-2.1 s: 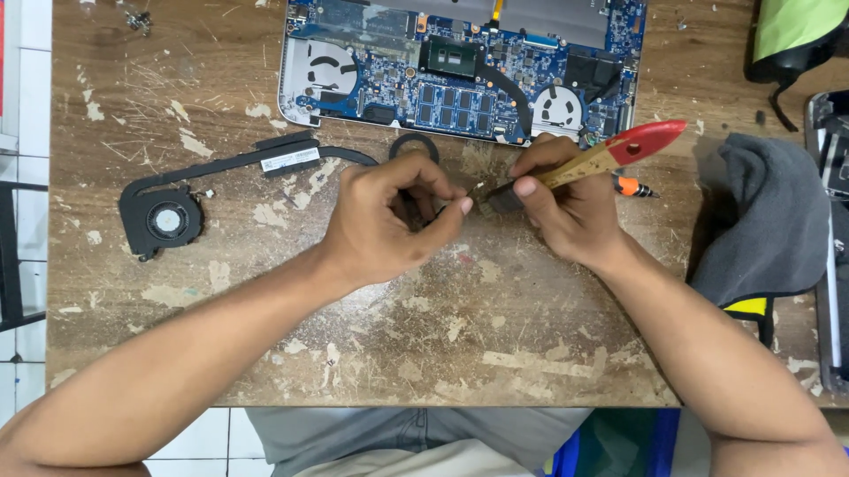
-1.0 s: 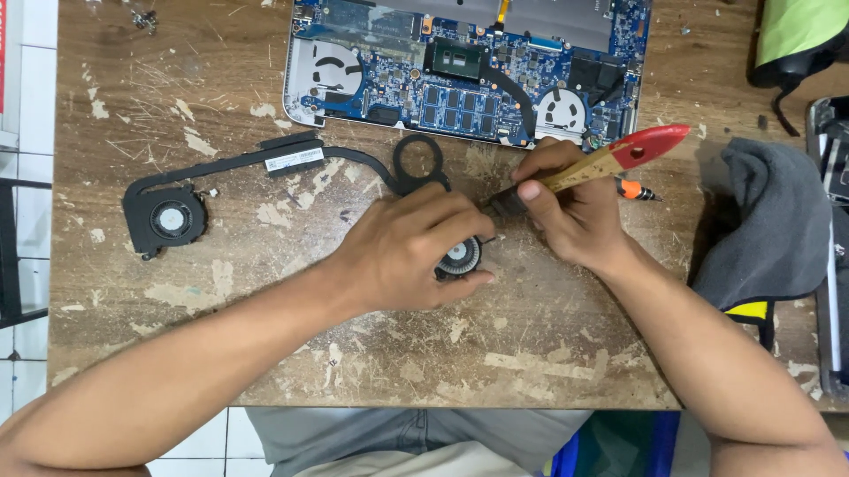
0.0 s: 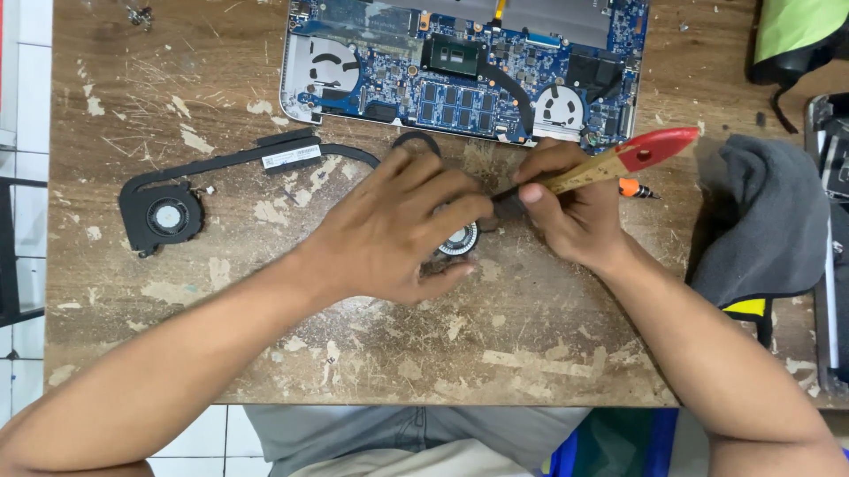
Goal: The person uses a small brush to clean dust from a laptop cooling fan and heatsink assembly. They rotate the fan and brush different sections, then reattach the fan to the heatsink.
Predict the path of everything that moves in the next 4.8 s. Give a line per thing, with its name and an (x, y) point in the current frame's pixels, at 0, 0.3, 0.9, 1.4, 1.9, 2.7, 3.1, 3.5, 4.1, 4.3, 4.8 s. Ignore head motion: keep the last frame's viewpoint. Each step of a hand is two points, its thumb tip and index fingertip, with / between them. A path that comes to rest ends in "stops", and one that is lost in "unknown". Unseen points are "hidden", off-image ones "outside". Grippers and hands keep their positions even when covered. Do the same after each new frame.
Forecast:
wooden brush with red-tipped handle: (593, 170) (572, 209) (541, 218) (533, 220) (534, 238) (513, 252) (530, 237) (528, 236) (521, 259) (535, 236) (551, 225)
left hand: (478, 267)/(481, 212) (449, 260)/(462, 212) (457, 264)/(465, 210) (455, 267)/(464, 204) (452, 267)/(465, 207) (460, 273)/(468, 209) (455, 266)/(473, 200) (454, 266)/(472, 199) (457, 274)/(472, 202) (459, 268)/(474, 203) (459, 265)/(468, 204)
right hand: (526, 190)/(520, 178) (504, 238)/(501, 205) (482, 237)/(481, 208) (476, 231)/(477, 209) (480, 243)/(514, 251) (455, 267)/(455, 247) (467, 225)/(471, 217) (480, 219)/(493, 227) (457, 256)/(453, 239) (468, 221)/(474, 222) (487, 223)/(507, 241)

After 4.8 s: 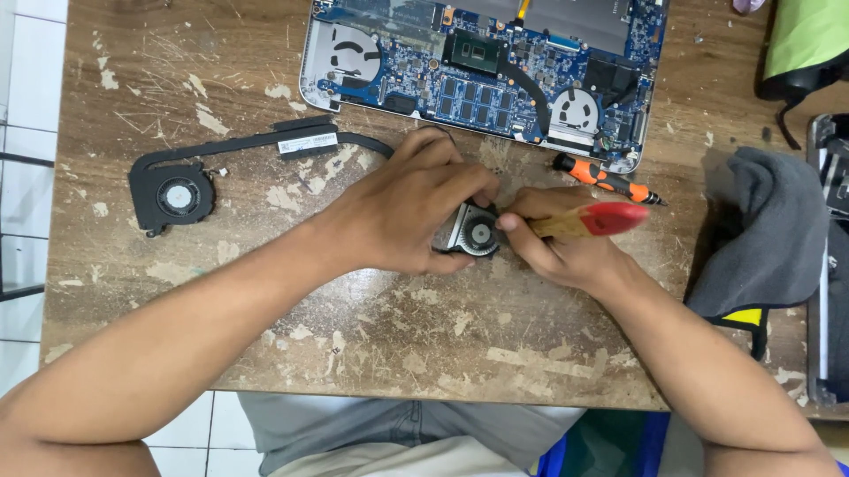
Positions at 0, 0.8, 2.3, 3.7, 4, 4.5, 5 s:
wooden brush with red-tipped handle: (564, 225) (556, 238) (546, 237) (541, 226) (542, 240) (527, 251) (532, 231)
right hand: (501, 220)/(518, 239) (490, 222)/(507, 235) (486, 235)/(520, 250) (494, 207)/(522, 232) (477, 234)/(483, 214) (469, 264)/(471, 246) (489, 216)/(517, 233)

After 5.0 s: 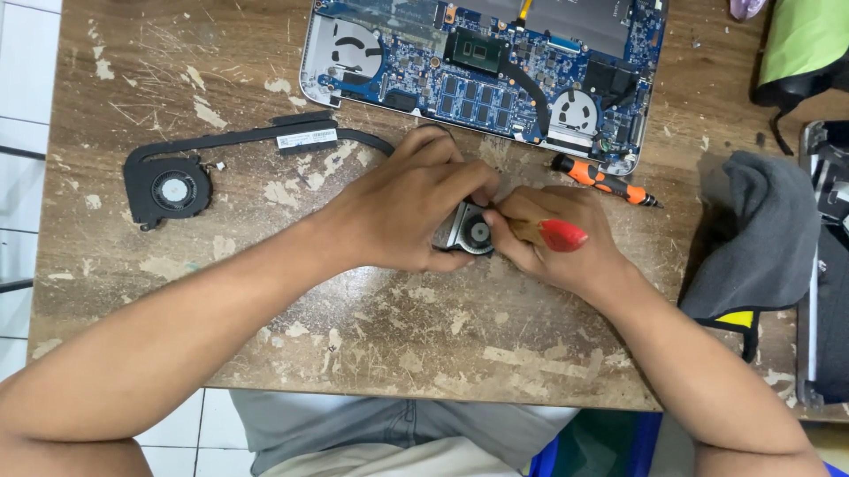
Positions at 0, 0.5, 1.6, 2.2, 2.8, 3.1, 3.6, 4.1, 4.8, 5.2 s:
wooden brush with red-tipped handle: (531, 231) (526, 259) (524, 253) (547, 221) (533, 252) (546, 226) (535, 247) (534, 244) (528, 221) (524, 243)
left hand: (468, 258)/(487, 198) (474, 273)/(488, 198) (470, 268)/(491, 194) (468, 264)/(498, 183) (472, 270)/(501, 185) (466, 264)/(499, 183) (470, 265)/(499, 183) (478, 271)/(481, 199) (468, 263)/(496, 187) (469, 265)/(496, 188)
right hand: (488, 215)/(516, 233) (463, 262)/(472, 253) (470, 257)/(485, 256) (486, 211)/(493, 207) (465, 257)/(472, 244) (477, 218)/(484, 208) (471, 237)/(473, 212) (469, 263)/(462, 232) (475, 219)/(488, 207) (473, 243)/(488, 242)

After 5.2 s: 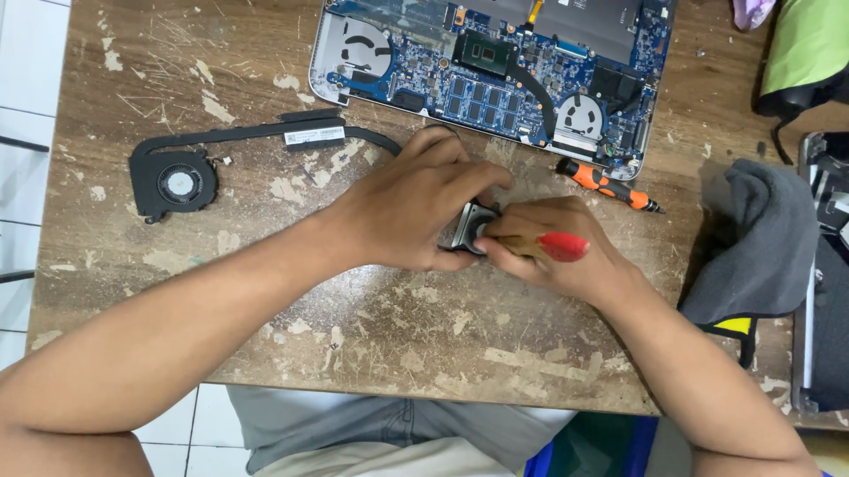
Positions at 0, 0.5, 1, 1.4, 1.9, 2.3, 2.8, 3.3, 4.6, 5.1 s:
wooden brush with red-tipped handle: (528, 245) (542, 230) (617, 228) (644, 222) (648, 222) (649, 224) (569, 258) (546, 281) (522, 296) (544, 284)
small open laptop cooling fan: (474, 228) (475, 234) (480, 234) (478, 246) (470, 259) (476, 276) (471, 276) stops
left hand: (472, 266)/(502, 190) (475, 270)/(510, 178) (471, 271)/(510, 189) (466, 280)/(515, 207) (470, 318)/(510, 216) (449, 273)/(507, 248) (454, 308)/(483, 247) (437, 295)/(482, 255) (438, 300)/(477, 253) (443, 298)/(472, 256)
right hand: (478, 244)/(492, 244) (479, 222)/(483, 208) (532, 203)/(529, 202) (561, 200)/(545, 199) (565, 202)/(544, 201) (565, 208)/(544, 202) (484, 284)/(497, 253) (475, 300)/(473, 265) (468, 293)/(525, 299) (462, 298)/(472, 287)

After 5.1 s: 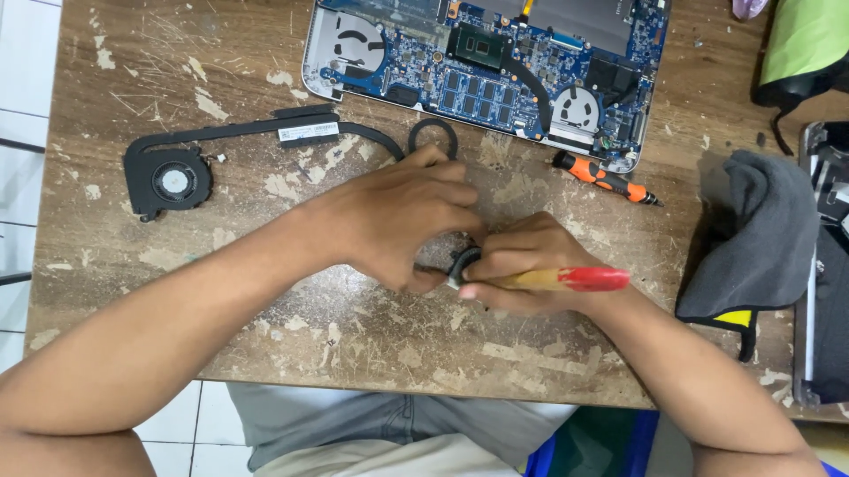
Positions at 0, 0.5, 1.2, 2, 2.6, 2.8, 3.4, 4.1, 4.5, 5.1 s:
wooden brush with red-tipped handle: (541, 280) (620, 236) (625, 223) (548, 239) (513, 275) (494, 275) (463, 231) (498, 223) (519, 243) (573, 234)
small open laptop cooling fan: (464, 269) (471, 276) (463, 279) (453, 251) (448, 251) (442, 250) (444, 260) (448, 249) stops
left hand: (441, 294)/(470, 252) (438, 310)/(482, 254) (435, 322)/(474, 249) (437, 297)/(467, 214) (420, 281)/(456, 222) (417, 277)/(454, 227) (424, 275)/(438, 223) (428, 280)/(444, 215) (427, 280)/(445, 222) (423, 282)/(444, 224)
right hand: (460, 294)/(470, 283) (514, 224)/(532, 239) (528, 212)/(544, 232) (485, 259)/(481, 258) (481, 296)/(465, 277) (465, 292)/(452, 273) (428, 255)/(436, 242) (451, 224)/(490, 251) (470, 235)/(507, 282) (497, 238)/(530, 245)

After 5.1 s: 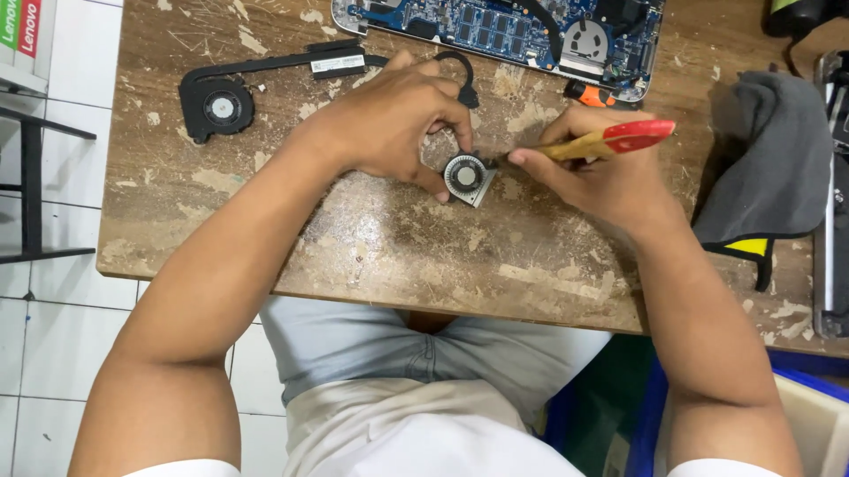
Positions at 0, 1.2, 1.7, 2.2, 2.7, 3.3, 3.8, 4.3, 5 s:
wooden brush with red-tipped handle: (584, 147) (547, 183) (493, 169) (485, 139) (495, 122) (521, 131) (559, 118) (550, 130) (568, 135)
right hand: (512, 158)/(543, 162) (512, 205)/(493, 189) (468, 195)/(460, 177) (450, 174)/(461, 151) (460, 149)/(476, 147) (475, 144)/(508, 167) (521, 135)/(545, 161) (503, 138)/(537, 161) (512, 149)/(531, 168)

